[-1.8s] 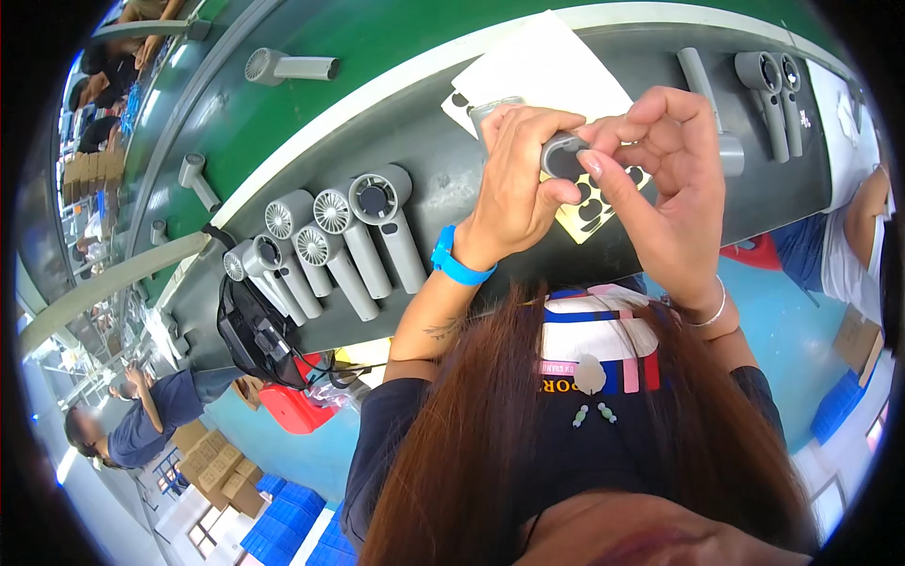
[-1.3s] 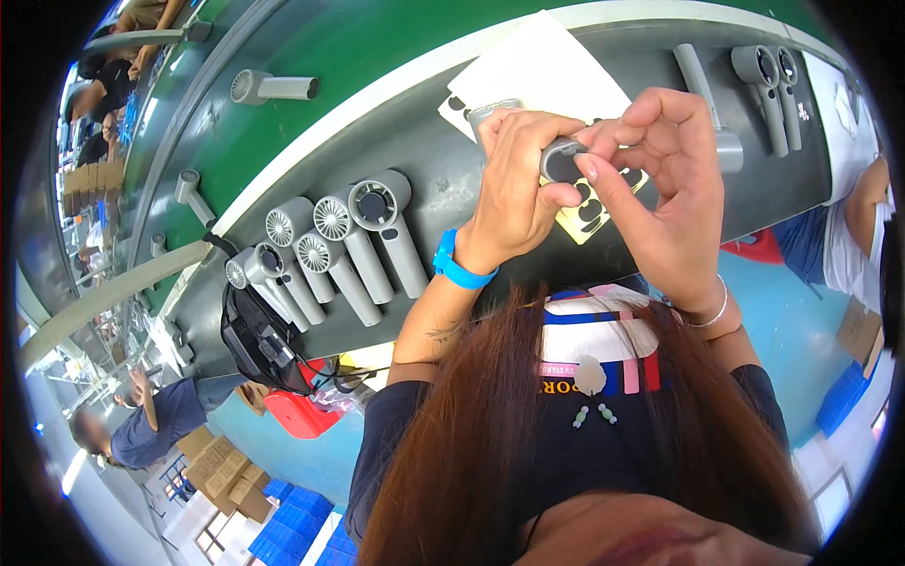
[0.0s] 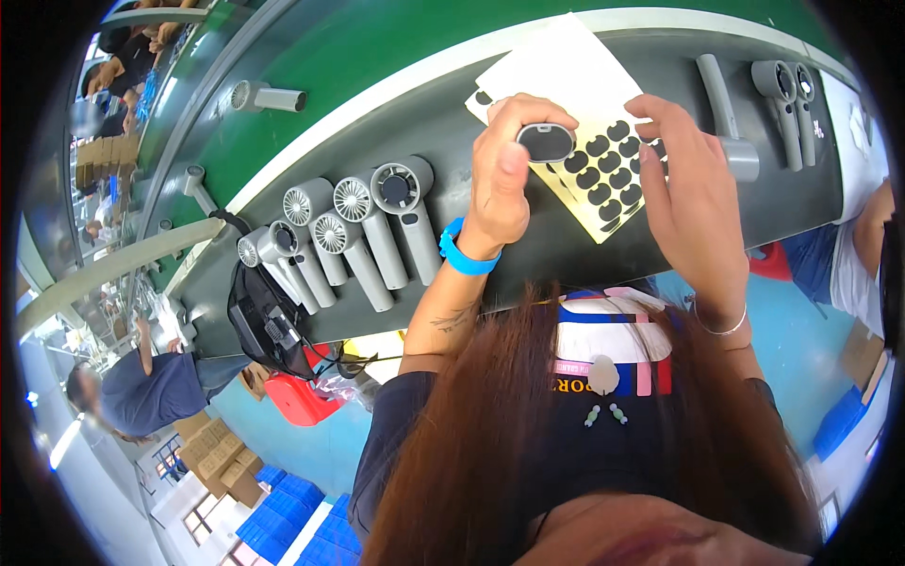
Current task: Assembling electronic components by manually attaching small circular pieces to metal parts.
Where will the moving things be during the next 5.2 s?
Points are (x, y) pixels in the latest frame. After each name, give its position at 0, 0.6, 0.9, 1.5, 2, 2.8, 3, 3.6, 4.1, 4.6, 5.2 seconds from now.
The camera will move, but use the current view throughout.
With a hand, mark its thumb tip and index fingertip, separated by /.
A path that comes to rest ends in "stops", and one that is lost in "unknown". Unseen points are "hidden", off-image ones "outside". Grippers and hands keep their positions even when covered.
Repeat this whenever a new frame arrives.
gray handheld fan: (532, 133) (517, 36) outside (254, 93) stops
gray handheld fan: (779, 105) (779, 105) (779, 105) (779, 105) (779, 105) (773, 87) (738, 59) (562, 106) (568, 112) (567, 107) (564, 105)
black oval sticker: (546, 143) (555, 48) hidden hidden hidden hidden hidden hidden hidden hidden hidden
black oval sticker: hidden hidden hidden hidden (570, 83) hidden hidden (648, 109) (617, 151) (613, 149) (609, 148)
pale yellow sticker sheet: (577, 120) (603, 126) (594, 111) stops
left hand: (521, 145)/(565, 127) (588, 44)/(576, 40) outside (585, 137)/(558, 52) (577, 141)/(538, 50) (574, 151)/(539, 65) (577, 122)/(544, 51) (582, 155)/(572, 110) (587, 170)/(582, 116) (598, 180)/(591, 116) (592, 172)/(589, 120)
right hand: (655, 151)/(635, 109) (592, 122)/(585, 87) (564, 145)/(575, 90) (586, 87)/(585, 74) (577, 84)/(578, 81) (802, 133)/(847, 152) unknown

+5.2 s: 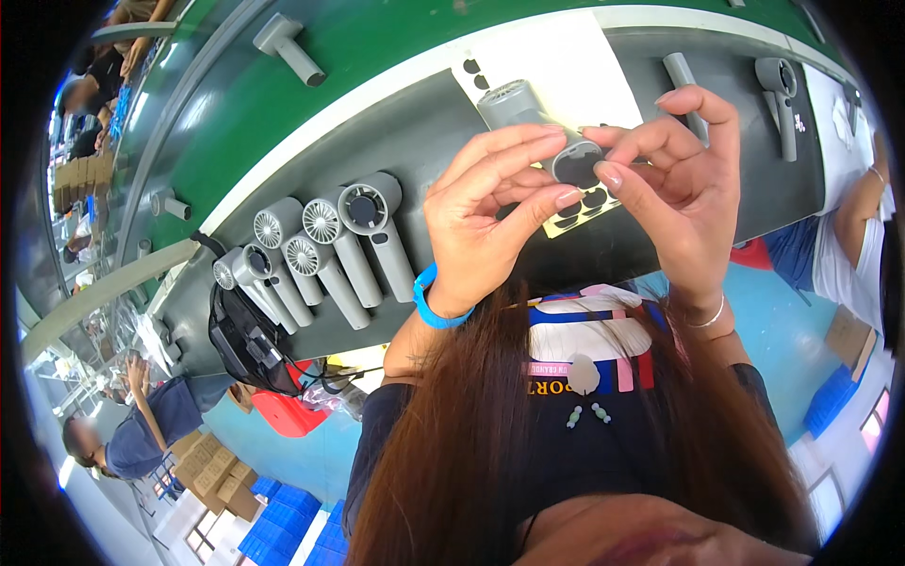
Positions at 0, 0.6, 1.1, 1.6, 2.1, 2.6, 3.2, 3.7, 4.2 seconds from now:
gray handheld fan: (532, 125) (530, 124) (532, 122) (533, 124) (527, 124) (479, 132) outside outside outside
black oval sticker: (578, 170) (576, 170) (575, 169) (579, 175) (574, 175) (477, 128) hidden hidden hidden
black oval sticker: hidden hidden hidden hidden hidden hidden (534, 115) (536, 113) (575, 94)
left hand: (562, 193)/(559, 140) (563, 192)/(556, 141) (566, 193)/(556, 143) (559, 179)/(556, 149) (555, 181)/(556, 155) (474, 137)/(461, 100) (534, 165)/(505, 117) (566, 166)/(515, 80) (551, 160)/(515, 89)
right hand: (610, 172)/(655, 93) (605, 170)/(652, 98) (602, 170)/(653, 101) (601, 172)/(645, 102) (591, 170)/(631, 104) (505, 135)/(479, 100) outside (548, 104)/(550, 97) (572, 92)/(577, 85)

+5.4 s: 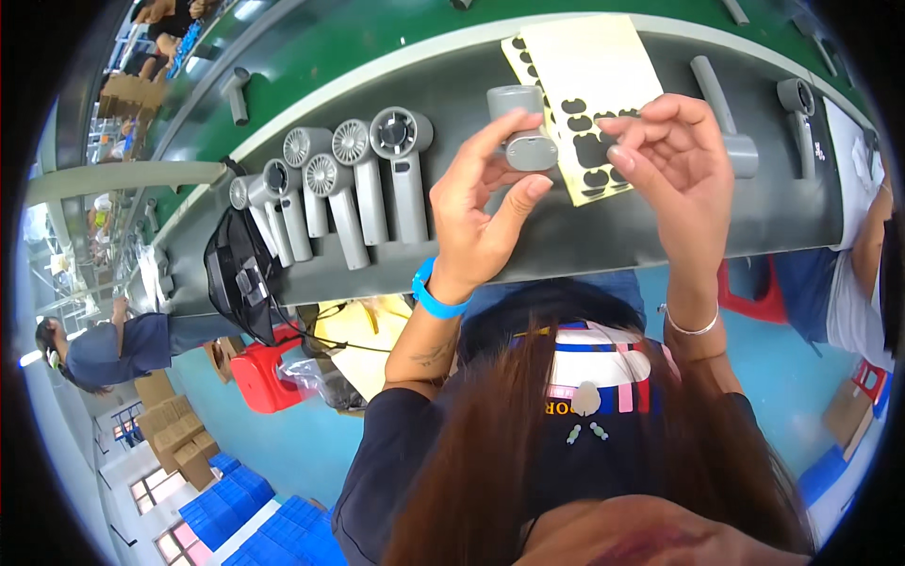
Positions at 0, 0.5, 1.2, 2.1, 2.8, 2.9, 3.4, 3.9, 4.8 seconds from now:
gray handheld fan: (520, 125) (521, 154) (520, 148) (524, 143) outside outside outside stops
gray handheld fan: outside outside outside outside outside outside outside outside (566, 78)
black oval sticker: (593, 149) (549, 192) (548, 186) (555, 185) hidden hidden hidden hidden hidden
left hand: (548, 180)/(516, 112) (552, 206)/(553, 146) (550, 198)/(553, 144) (562, 199)/(560, 147) outside outside outside outside (591, 120)/(583, 71)
right hand: (614, 153)/(640, 113) (589, 191)/(620, 140) (586, 190)/(621, 143) (589, 186)/(626, 132) (568, 154)/(571, 119) (570, 156)/(575, 123) (556, 158)/(560, 125) (613, 128)/(616, 107) (627, 143)/(635, 136)

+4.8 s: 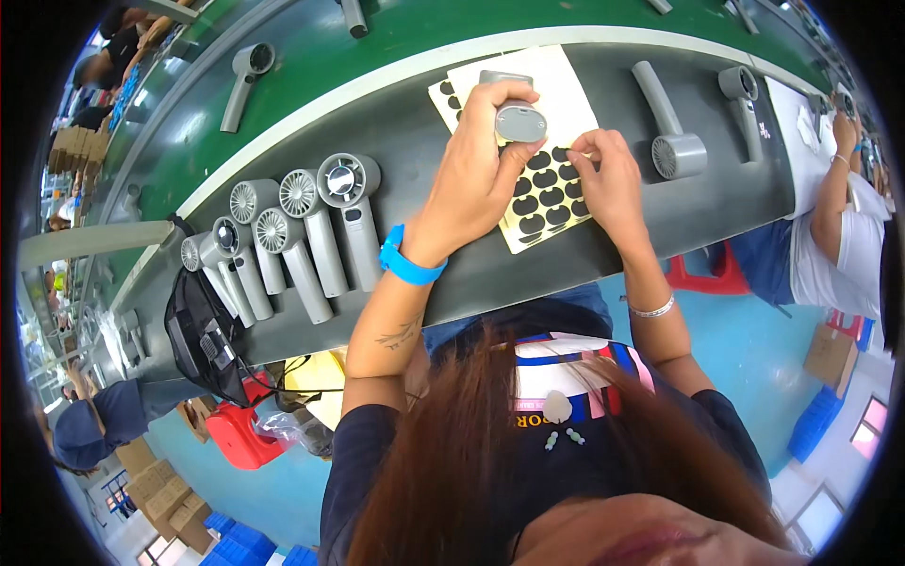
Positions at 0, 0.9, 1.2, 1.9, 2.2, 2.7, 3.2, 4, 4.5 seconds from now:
gray handheld fan: (513, 103) (522, 113) (522, 110) (527, 107) (531, 109) (536, 111) (518, 93) outside outside
gray handheld fan: (659, 4) (659, 4) (659, 4) (659, 4) (659, 4) (659, 4) (659, 4) (659, 4) outside
black oval sticker: (563, 154) (562, 151) (563, 152) (564, 148) (564, 152) (569, 155) (527, 147) hidden hidden
left hand: (540, 142)/(530, 94) (557, 176)/(560, 114) (557, 175)/(560, 112) (555, 170)/(559, 112) (556, 171)/(563, 117) (559, 172)/(568, 124) (534, 162)/(531, 116) (471, 1)/outside outside
right hand: (573, 155)/(580, 147) (584, 154)/(621, 104) (585, 154)/(625, 106) (587, 154)/(622, 108) (588, 155)/(623, 109) (591, 154)/(627, 109) (579, 139)/(617, 90) (522, 200)/(526, 145) (533, 197)/(534, 143)

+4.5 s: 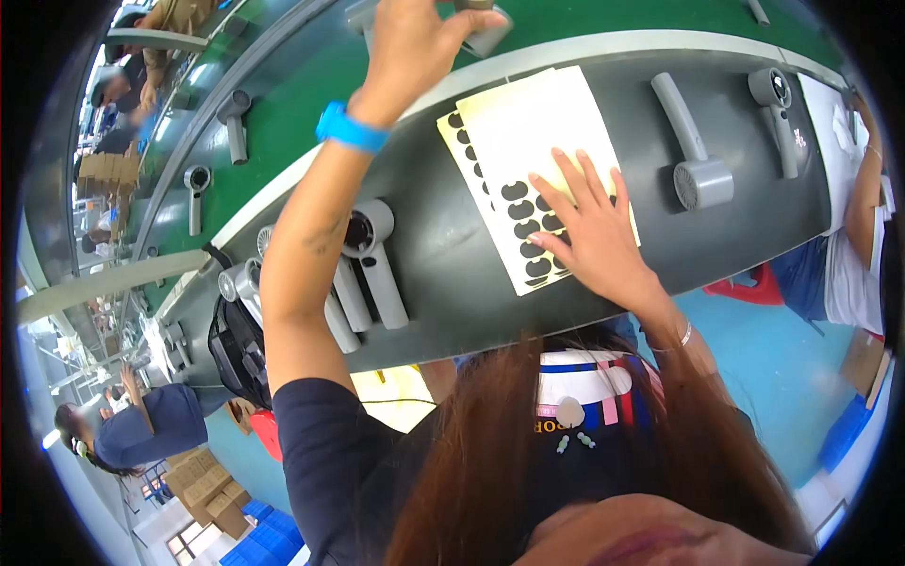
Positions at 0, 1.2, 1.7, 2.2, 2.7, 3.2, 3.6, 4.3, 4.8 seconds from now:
gray handheld fan: (479, 24) (418, 208) (449, 220) (445, 221) (438, 224) (436, 231) (434, 237) (433, 254) (427, 263)
black oval sticker: hidden (520, 194) (522, 224) (519, 225) (515, 226) (516, 228) (518, 229) (528, 227) (531, 229)
left hand: (474, 4)/outside (485, 199)/(453, 156) (507, 222)/(505, 178) (510, 230)/(507, 184) (507, 229)/(508, 186) unknown
right hand: (539, 236)/(537, 179) (529, 199)/(532, 190) (552, 223)/(589, 177) (548, 214)/(580, 169) (545, 220)/(576, 172) (545, 218)/(577, 177) (549, 221)/(578, 177) (556, 222)/(598, 184) (559, 218)/(600, 181)

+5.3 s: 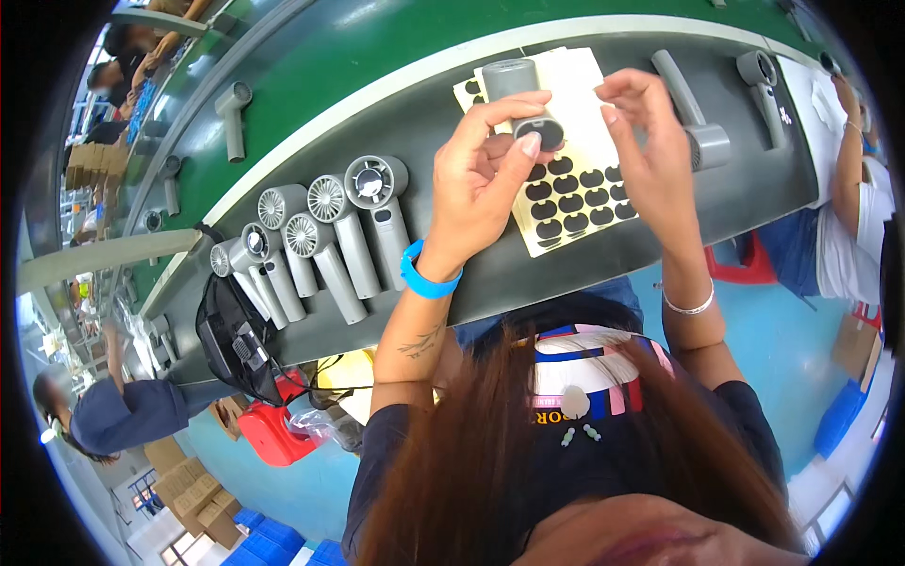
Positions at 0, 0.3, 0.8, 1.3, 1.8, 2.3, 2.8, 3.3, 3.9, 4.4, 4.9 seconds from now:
gray handheld fan: (520, 102) (494, 7) outside outside stops
gray handheld fan: hidden outside outside outside outside outside outside outside (463, 22) (472, 21) (480, 22)
black oval sticker: hidden hidden hidden (611, 147) (603, 155) (595, 123) (582, 77) (555, 11) (553, 115) (545, 120) (545, 122)
left hand: (542, 139)/(535, 108) (550, 49)/(532, 31) (490, 8)/outside (559, 198)/(564, 115) (576, 206)/(581, 116) (588, 167)/(580, 111) (518, 123)/(498, 83) (552, 134)/(530, 82) (535, 149)/(529, 99) stops
right hand: (603, 113)/(609, 83) (538, 191)/(536, 136) (553, 173)/(543, 134) (617, 166)/(621, 144) (612, 155)/(618, 146) outside (587, 37)/outside (578, 120)/(588, 26) (576, 120)/(595, 50) (573, 126)/(589, 57) (572, 125)/(589, 59)

